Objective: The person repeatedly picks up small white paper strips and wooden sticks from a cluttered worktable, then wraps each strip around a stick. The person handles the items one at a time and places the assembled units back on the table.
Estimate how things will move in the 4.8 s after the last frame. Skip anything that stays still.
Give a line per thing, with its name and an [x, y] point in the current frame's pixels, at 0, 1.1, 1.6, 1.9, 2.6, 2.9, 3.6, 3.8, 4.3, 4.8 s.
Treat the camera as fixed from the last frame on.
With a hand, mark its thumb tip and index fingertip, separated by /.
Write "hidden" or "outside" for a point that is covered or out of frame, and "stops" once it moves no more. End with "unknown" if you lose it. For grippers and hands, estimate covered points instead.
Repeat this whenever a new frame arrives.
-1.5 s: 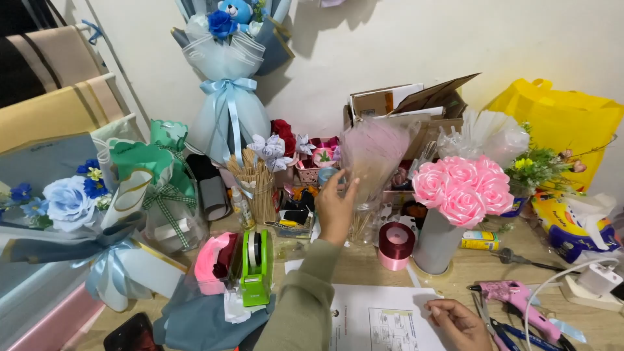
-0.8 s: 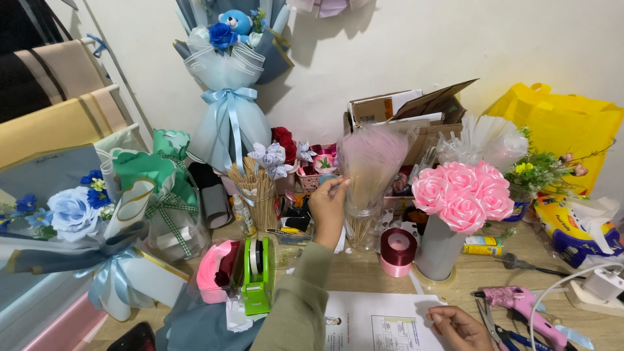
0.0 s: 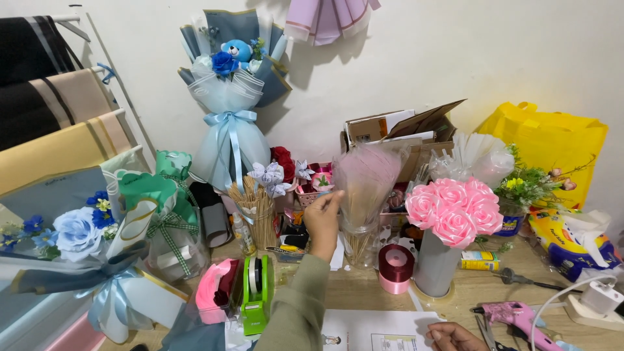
wooden stick with clear plastic sleeve: [349, 200] [396, 308] [421, 318] [421, 316] [418, 315] [417, 315] [409, 348] [399, 346] outside [394, 349]
left hand: [341, 193]/[341, 192] [373, 276]/[381, 280] [339, 262]/[344, 258] [348, 269]/[336, 264] [327, 254]/[329, 258] [325, 257]/[327, 246] [350, 278]/[353, 261] [361, 277]/[365, 272] [350, 273]/[357, 280] [354, 287]/[360, 286]
right hand: [433, 330]/[428, 326] [426, 333]/[406, 303] [431, 322]/[427, 313] [430, 320]/[426, 313] [428, 320]/[425, 314] [427, 320]/[425, 313] [418, 342]/[413, 327] [410, 346]/[403, 328] outside/[389, 345] outside/[392, 344]

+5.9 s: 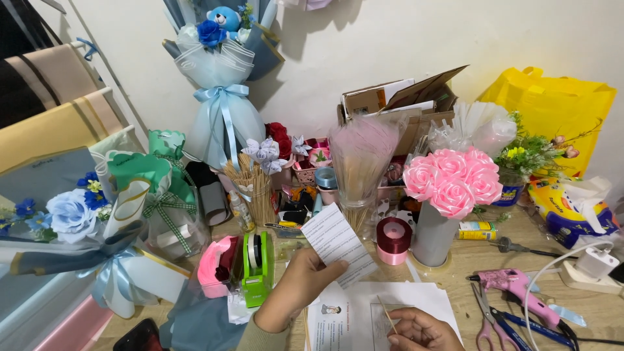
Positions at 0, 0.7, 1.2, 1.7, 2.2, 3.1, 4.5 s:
white paper strip with printed lines: [338, 245] [335, 239] [343, 238] [343, 244] [350, 246] [359, 243] [391, 262]
left hand: [346, 263]/[354, 258] [338, 258]/[322, 272] [349, 254]/[330, 268] [352, 264]/[356, 265] [357, 269]/[357, 249] [363, 268]/[367, 245] [379, 272]/[379, 259]
right hand: [392, 340]/[387, 316] [387, 340]/[384, 315] [389, 345]/[384, 319] [391, 340]/[388, 315] [386, 346]/[385, 318] [386, 345]/[385, 321] [406, 287]/[402, 266]

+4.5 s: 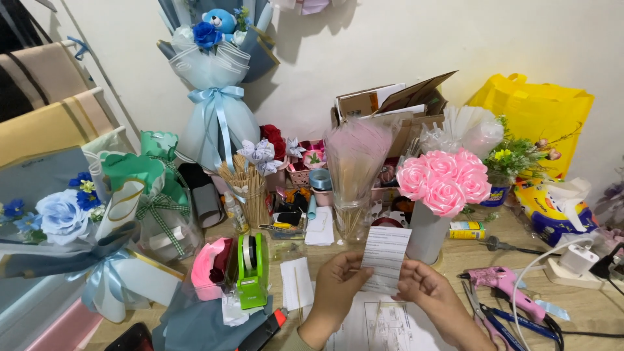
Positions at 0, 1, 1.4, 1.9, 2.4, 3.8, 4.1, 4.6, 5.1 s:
wooden stick with clear plastic sleeve: [379, 312] [382, 317] [381, 323] [372, 319] [371, 319] [366, 313] [370, 316] [311, 297] [305, 293]
white paper strip with printed lines: [384, 259] [385, 259] [382, 272] [373, 268] [372, 274] [367, 297] [376, 290] [308, 270] [304, 277]
left hand: [373, 269]/[373, 256] [376, 288]/[381, 279] [376, 288]/[381, 276] [367, 280]/[372, 268] [367, 276]/[372, 263] [355, 244]/[368, 248] [379, 290]/[373, 257] [311, 280]/[296, 256] [299, 286]/[300, 256]
right hand: [399, 283]/[394, 263] [403, 234]/[396, 223] [392, 250]/[385, 240] [387, 249]/[381, 240] [386, 254]/[375, 243] [371, 276]/[370, 268] [384, 265]/[379, 265] [406, 279]/[399, 263] [413, 283]/[406, 276]

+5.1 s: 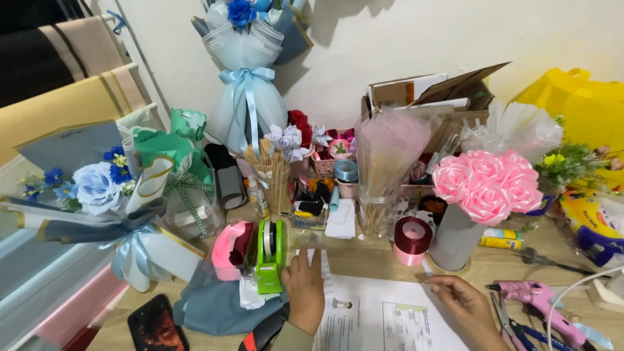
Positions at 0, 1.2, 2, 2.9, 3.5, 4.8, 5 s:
wooden stick with clear plastic sleeve: [320, 285] hidden hidden hidden hidden [317, 299] [317, 299]
wooden stick with clear plastic sleeve: hidden hidden [435, 246] [417, 303] [411, 322] [407, 325] [406, 330]
plain white paper strip: hidden hidden hidden [346, 217] [344, 218] [378, 270] [394, 271]
left hand: [314, 277]/[318, 247] [335, 252]/[338, 244] [336, 246]/[343, 245] [342, 234]/[345, 239] [346, 232]/[343, 233] [368, 291]/[376, 281] [373, 274]/[390, 278]
right hand: [435, 288]/[428, 280] [408, 173]/[408, 170] [449, 230]/[465, 211] [411, 313]/[444, 255] [407, 324]/[428, 268] [412, 324]/[444, 270] [408, 328]/[443, 273]

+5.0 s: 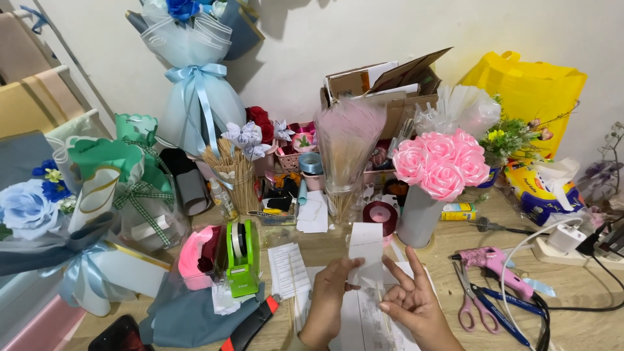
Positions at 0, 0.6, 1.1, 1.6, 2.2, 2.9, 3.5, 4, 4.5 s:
wooden stick with clear plastic sleeve: [382, 307] [374, 314] [373, 315] [374, 318] [373, 318] [378, 319] [384, 327] [384, 328] [371, 323]
plain white paper strip: [366, 253] [372, 254] [371, 253] [377, 258] [438, 241] [387, 252] [396, 237] [394, 253] [391, 272]
left hand: [346, 259]/[363, 260] [364, 267]/[367, 266] [365, 268]/[368, 266] [366, 271]/[371, 272] [355, 269]/[361, 267] [357, 271]/[373, 273] [359, 269]/[379, 276] [359, 272]/[377, 274] [357, 273]/[366, 273]
right hand: [383, 305]/[410, 249] [394, 281]/[390, 254] [388, 285]/[382, 263] [400, 271]/[395, 252] [455, 239]/[485, 201] [402, 243]/[415, 202] [411, 231]/[423, 197] [410, 245]/[418, 215] [399, 262]/[392, 237]

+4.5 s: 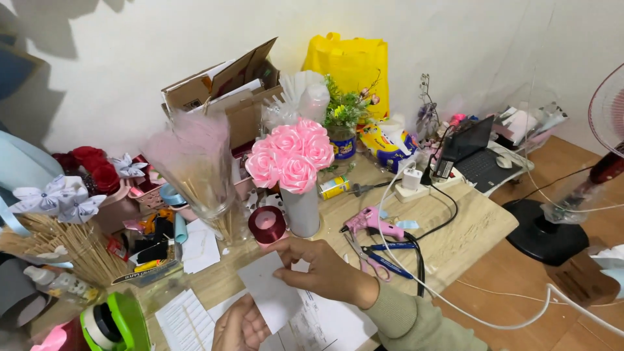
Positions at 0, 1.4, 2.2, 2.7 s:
wooden stick with clear plastic sleeve: [280, 340] [286, 343] [284, 330] [265, 326]
plain white paper strip: [270, 290] [280, 329] [268, 311] [246, 304]
left hand: [250, 298]/[262, 291] [246, 293]/[266, 278] [222, 274]/[242, 262] [243, 309]/[201, 284]
right hand: [277, 274]/[261, 253] [272, 298]/[266, 296] [282, 329]/[266, 292] [283, 311]/[273, 269]

